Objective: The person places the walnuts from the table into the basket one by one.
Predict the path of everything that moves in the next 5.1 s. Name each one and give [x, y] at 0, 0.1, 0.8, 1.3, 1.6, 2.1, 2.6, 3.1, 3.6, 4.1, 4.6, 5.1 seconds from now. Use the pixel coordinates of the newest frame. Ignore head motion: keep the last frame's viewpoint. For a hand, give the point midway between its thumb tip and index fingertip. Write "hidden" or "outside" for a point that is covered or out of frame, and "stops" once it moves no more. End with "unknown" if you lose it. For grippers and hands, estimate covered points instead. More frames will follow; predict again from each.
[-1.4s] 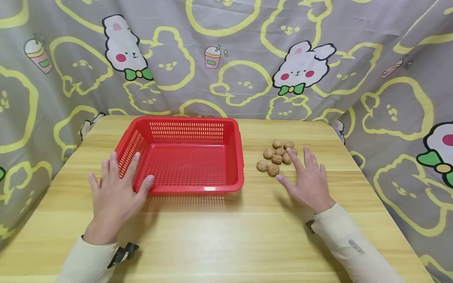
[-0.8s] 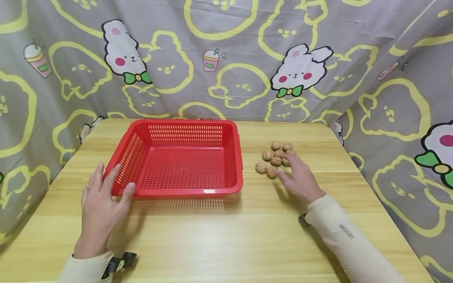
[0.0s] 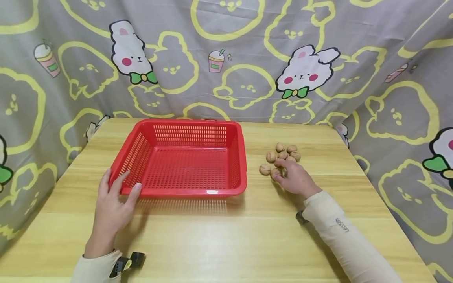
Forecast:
brown walnut: [275, 173] [276, 173] [276, 173] [277, 172] [279, 170] [280, 164] [280, 160] [278, 153] [274, 148] [271, 143] [266, 139] [262, 134]
left hand: [131, 180] [132, 181] [133, 184] [133, 185] [133, 185] [133, 185] [133, 185] [133, 185] [132, 189] [131, 189] unknown
right hand: [275, 170] [275, 171] [275, 174] [276, 171] [278, 169] [280, 164] [280, 160] [278, 153] [274, 148] [269, 143] [265, 139] [260, 134]

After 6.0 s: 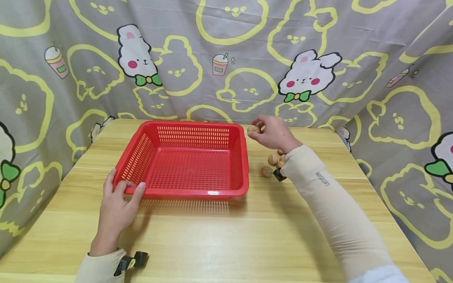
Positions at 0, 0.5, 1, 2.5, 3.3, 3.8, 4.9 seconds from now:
brown walnut: [253, 130] [247, 127] [238, 126] [209, 134] [208, 161] [210, 165] [212, 167]
right hand: [250, 130] [244, 128] [235, 126] [205, 134] [206, 162] stops

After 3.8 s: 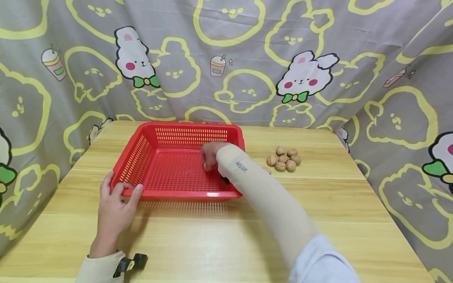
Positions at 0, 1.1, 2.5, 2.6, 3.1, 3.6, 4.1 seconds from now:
right hand: [206, 168] [205, 164] [270, 124] [277, 126] [293, 140] [293, 150] [293, 150]

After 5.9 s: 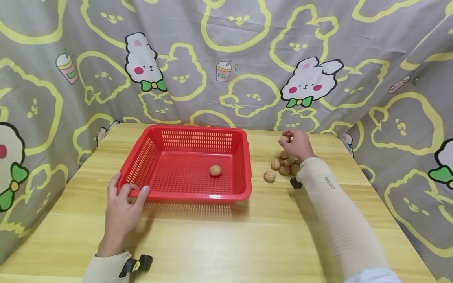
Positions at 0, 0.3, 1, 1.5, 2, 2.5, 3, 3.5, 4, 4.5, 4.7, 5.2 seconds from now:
brown walnut: [285, 139] [279, 134] [265, 126] [253, 121] [240, 120] [230, 122] [218, 129] [210, 141] [211, 154] [215, 161] stops
right hand: [282, 137] [277, 132] [263, 124] [250, 120] [237, 119] [226, 120] [214, 127] [206, 139] [208, 154] [212, 165] [213, 165] [219, 163]

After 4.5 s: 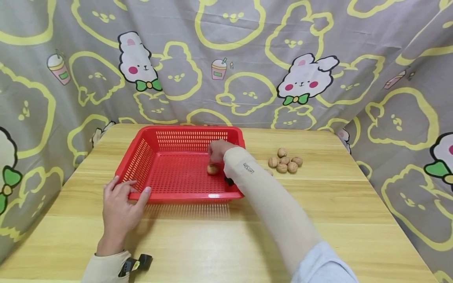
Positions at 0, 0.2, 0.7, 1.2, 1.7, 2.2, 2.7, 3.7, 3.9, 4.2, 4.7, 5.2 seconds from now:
right hand: [209, 164] [209, 164] [216, 162] [212, 161] [211, 145] [231, 130] [260, 131] [281, 149] [281, 151] [280, 151] [281, 150] [281, 145]

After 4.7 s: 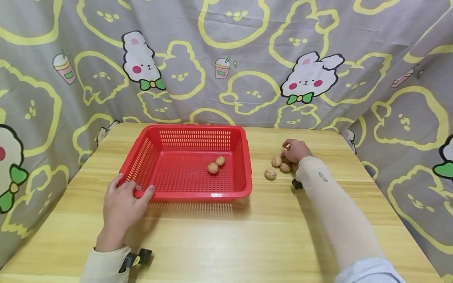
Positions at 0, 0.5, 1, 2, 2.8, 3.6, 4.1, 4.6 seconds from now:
brown walnut: [285, 152] [285, 146] [283, 138] [273, 125] [260, 126] [245, 128] [231, 129] [220, 136]
left hand: [144, 191] [147, 187] [148, 186] [147, 186] [151, 187] stops
right hand: [285, 150] [284, 144] [280, 136] [271, 125] [256, 125] [242, 127] [228, 127] [216, 136]

